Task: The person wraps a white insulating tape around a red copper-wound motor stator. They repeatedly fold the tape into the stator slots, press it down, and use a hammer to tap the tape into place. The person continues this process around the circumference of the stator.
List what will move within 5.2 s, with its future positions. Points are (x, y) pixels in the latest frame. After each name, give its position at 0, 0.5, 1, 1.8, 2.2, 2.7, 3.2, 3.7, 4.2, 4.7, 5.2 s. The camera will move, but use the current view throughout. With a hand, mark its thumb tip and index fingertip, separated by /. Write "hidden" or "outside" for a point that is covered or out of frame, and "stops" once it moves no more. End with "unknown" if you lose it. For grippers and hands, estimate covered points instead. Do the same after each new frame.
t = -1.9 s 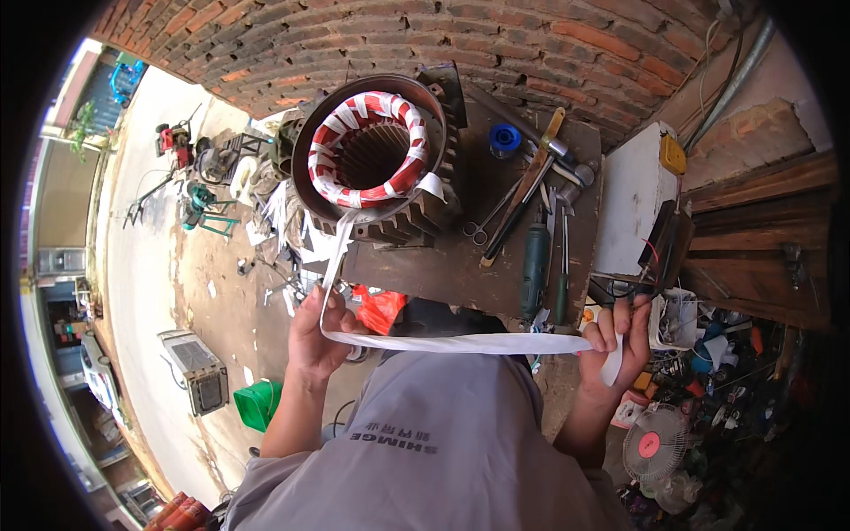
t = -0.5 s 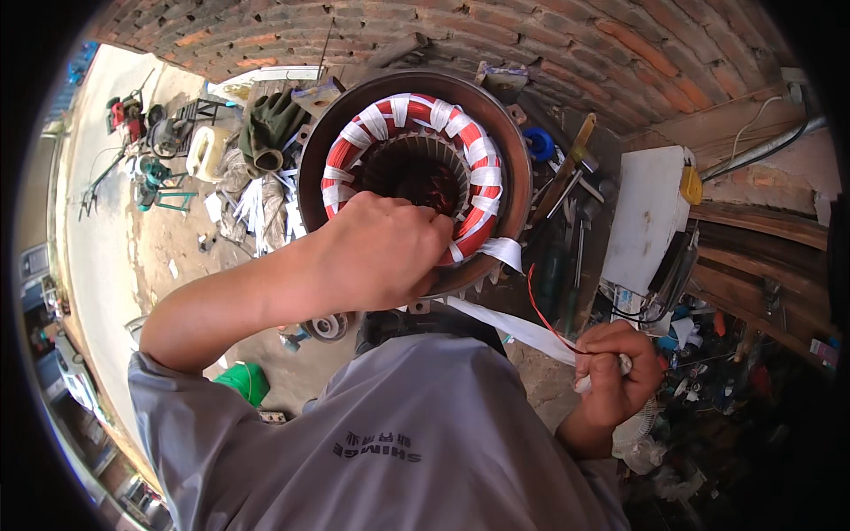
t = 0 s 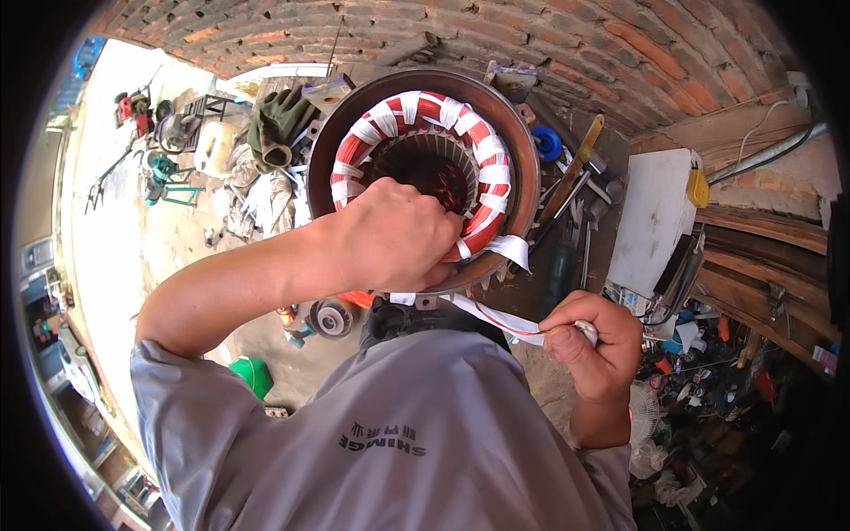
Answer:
white insulating tape strip: (505, 323) (505, 291) (485, 293) (478, 281) (447, 343) (412, 240) (458, 259) (466, 228) (473, 214) (543, 281) (585, 306)
thin red wire needle: (502, 324) hidden hidden (347, 96) (285, 172) (392, 223) (539, 263) (540, 114) (588, 138) (685, 361) (735, 421)
left hand: (427, 269)/(421, 238) (279, 231)/(285, 219) (412, 226)/(425, 205) (315, 74)/(296, 75) (240, 181)/(232, 189) (382, 228)/(372, 221) (386, 207)/(377, 210) (450, 218)/(474, 206) (442, 178)/(431, 169) (440, 187)/(420, 180) (449, 203)/(428, 196)
right hand: (550, 328)/(546, 321) (496, 269)/(494, 270) (487, 295)/(482, 283) (510, 337)/(507, 318) (435, 355)/(431, 320) (428, 244)/(421, 220) (554, 245)/(534, 229) (537, 170)/(505, 147) (582, 192)/(545, 161) (719, 373)/(707, 348) (748, 428)/(752, 411)

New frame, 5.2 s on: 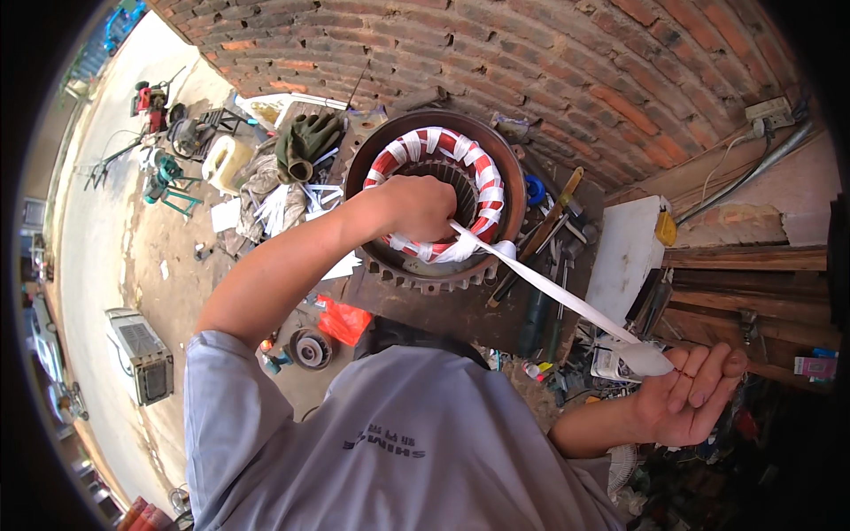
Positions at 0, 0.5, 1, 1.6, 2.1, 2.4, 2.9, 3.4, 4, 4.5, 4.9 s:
white insulating tape strip: (558, 295) (520, 294) (521, 296) (523, 298) (523, 297) (522, 297) (513, 295) (466, 277) (449, 284) (467, 282) (469, 278)
thin red wire needle: (711, 376) (668, 337) (669, 333) (670, 334) (667, 332) (667, 331) (630, 306) (531, 277) hidden hidden hidden
soft-faced mallet with metal handle: (554, 234) (554, 234) (554, 234) (554, 234) (554, 234) (554, 234) (554, 234) (554, 234) (549, 237) (630, 184) (482, 138)
left hand: (444, 227)/(426, 221) (464, 226)/(431, 224) (439, 192)/(433, 184) (434, 239)/(434, 233) (439, 202)/(437, 203) (434, 229)/(422, 227) (434, 211)/(435, 211) (455, 294)/(452, 280) (449, 311)/(443, 304) (464, 305)/(447, 316) (470, 302)/(441, 322)
right hand: (726, 380)/(725, 362) (691, 339)/(677, 328) (679, 343)/(661, 327) (675, 344)/(659, 330) (671, 340)/(655, 322) (671, 341)/(654, 320) (635, 312)/(625, 298) (541, 293)/(545, 283) (542, 237)/(550, 249) (618, 209)/(616, 182) (530, 172)/(495, 141)

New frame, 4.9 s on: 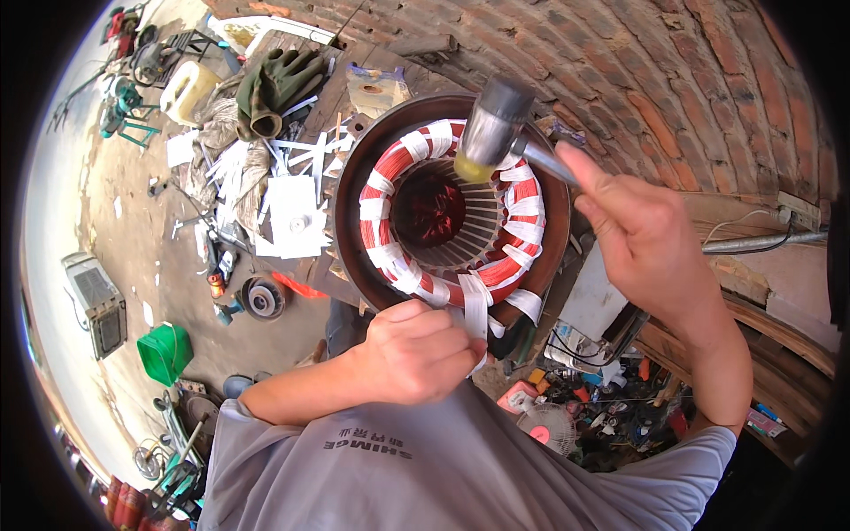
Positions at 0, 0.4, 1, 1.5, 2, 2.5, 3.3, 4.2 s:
white insulating tape strip: (477, 316) (478, 315) (472, 318) (454, 315) (443, 310) (430, 304) (422, 303) (442, 319)
soft-faced mallet with metal handle: (547, 162) (535, 227) (551, 224) (575, 241) (561, 245) stops
long flat wooden stick: (542, 223) (542, 223) (542, 223) (542, 223) (542, 223) (528, 228) (603, 387) (616, 337)
left hand: (472, 341)/(442, 368) (471, 343)/(441, 371) (463, 347)/(446, 361) (451, 344)/(449, 340) (437, 332)/(422, 337) (430, 331)/(413, 332) (423, 326)/(405, 312) (456, 327)/(442, 272)
right hand: (586, 219)/(558, 168) (575, 241)/(534, 208) (583, 239)/(551, 200) (561, 236)/(563, 225) (552, 244)/(559, 237) (517, 221)/(526, 230) (656, 403)/(599, 386) (649, 287)/(621, 337)

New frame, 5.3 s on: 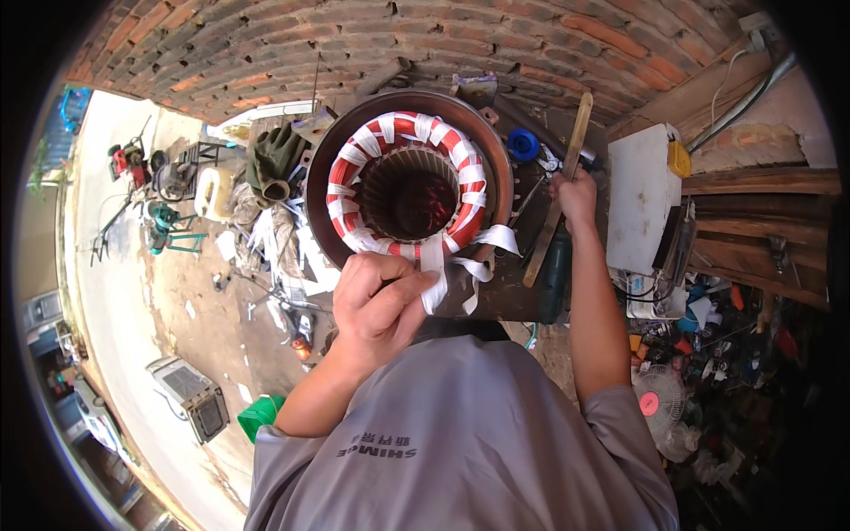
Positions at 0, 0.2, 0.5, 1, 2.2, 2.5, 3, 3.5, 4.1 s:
white insulating tape strip: (436, 273) (441, 279) (445, 273) (440, 283) (473, 278) (587, 211) (515, 243) (503, 243) (520, 243)
thin red wire needle: hidden hidden hidden hidden hidden (677, 171) (565, 195) (543, 176) hidden
left hand: (420, 290)/(428, 275) (430, 302)/(436, 293) (452, 303)/(450, 307) (440, 264)/(427, 248) (430, 256)/(417, 244) (423, 256)/(422, 245) (426, 264)/(422, 255) (440, 275)/(429, 247) (469, 297)/(437, 268)
right hand: (553, 167)/(558, 170) (551, 205)/(544, 205) (451, 267)/(458, 300) (445, 288)/(452, 316) (492, 290)/(495, 300) (669, 191)/(670, 216) (557, 251)/(548, 234) (563, 192)/(573, 234) (548, 202)/(590, 239)

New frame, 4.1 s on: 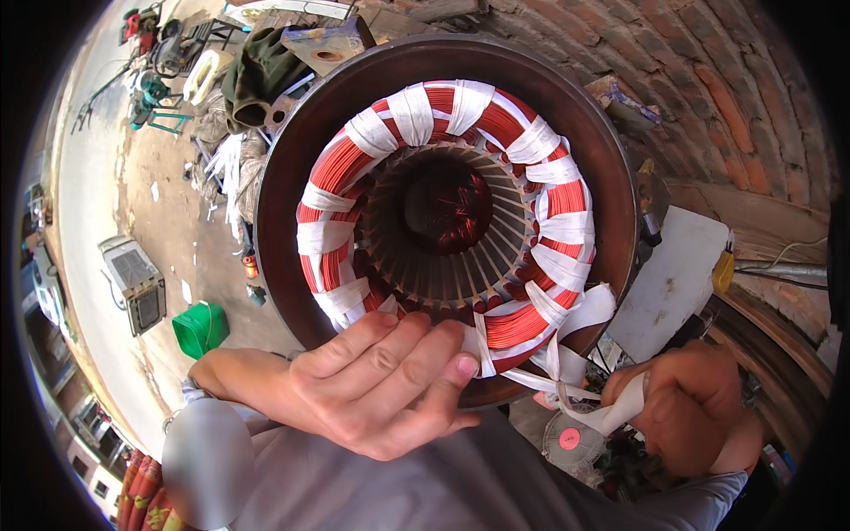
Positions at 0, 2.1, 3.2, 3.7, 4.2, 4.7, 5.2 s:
white insulating tape strip: (578, 398) (553, 448) (698, 344) (609, 353) (637, 308) (633, 388) (584, 408)
thin red wire needle: hidden hidden hidden hidden (757, 351) (709, 347) (646, 351)
left hand: (472, 401)/(447, 359) (525, 304)/(531, 284) (483, 377)/(518, 371) (408, 364)/(393, 369) (459, 407)/(461, 401) (447, 408)/(446, 405) (446, 409)/(447, 406)
right hand: (652, 395)/(651, 431) (585, 500)/(603, 496) (813, 352)/(816, 326) (748, 348)/(751, 341) (758, 364)/(765, 350) (774, 435)/(773, 387) (671, 421)/(660, 394)

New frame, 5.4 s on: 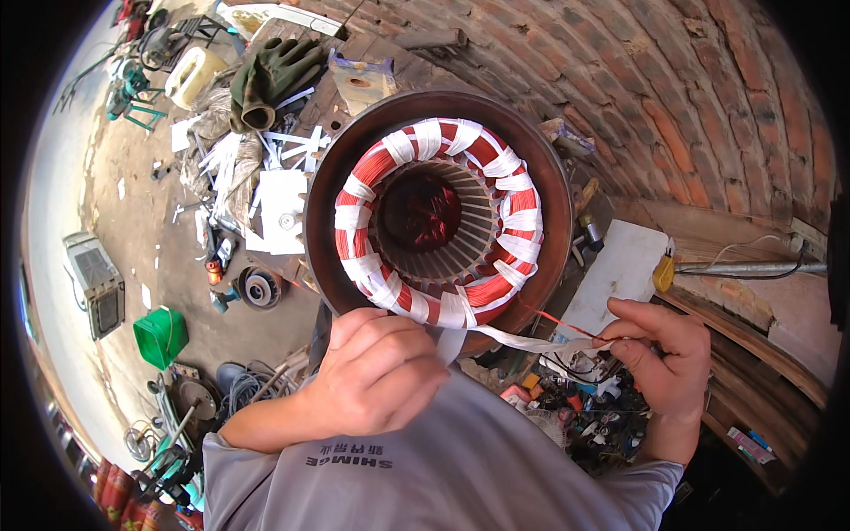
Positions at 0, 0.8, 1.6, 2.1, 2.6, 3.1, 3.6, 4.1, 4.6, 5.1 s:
white insulating tape strip: (534, 345) (515, 333) (516, 334) (485, 332) (504, 331) (505, 319) (533, 318) (505, 311) (496, 279) (513, 307)
thin red wire needle: (564, 325) (526, 291) (528, 273) (514, 280) (500, 287) (477, 265) (455, 245) (540, 264) (517, 273) (535, 273)
left hand: (432, 373)/(435, 365) (435, 372)/(434, 365) (435, 370)/(433, 361) (435, 375)/(433, 361) (442, 258)/(439, 254) (464, 228)/(450, 216) (443, 185)/(434, 175) (500, 316)/(506, 306) (472, 297)/(487, 268) (494, 290)/(499, 281)
right hand: (614, 342)/(608, 320) (551, 315)/(532, 304) (557, 301)/(534, 292) (528, 340)/(528, 322) (527, 309)/(527, 303) (541, 341)/(546, 332) (592, 315)/(567, 329) (526, 263)/(518, 265) (524, 271)/(520, 252) (537, 285)/(525, 260)

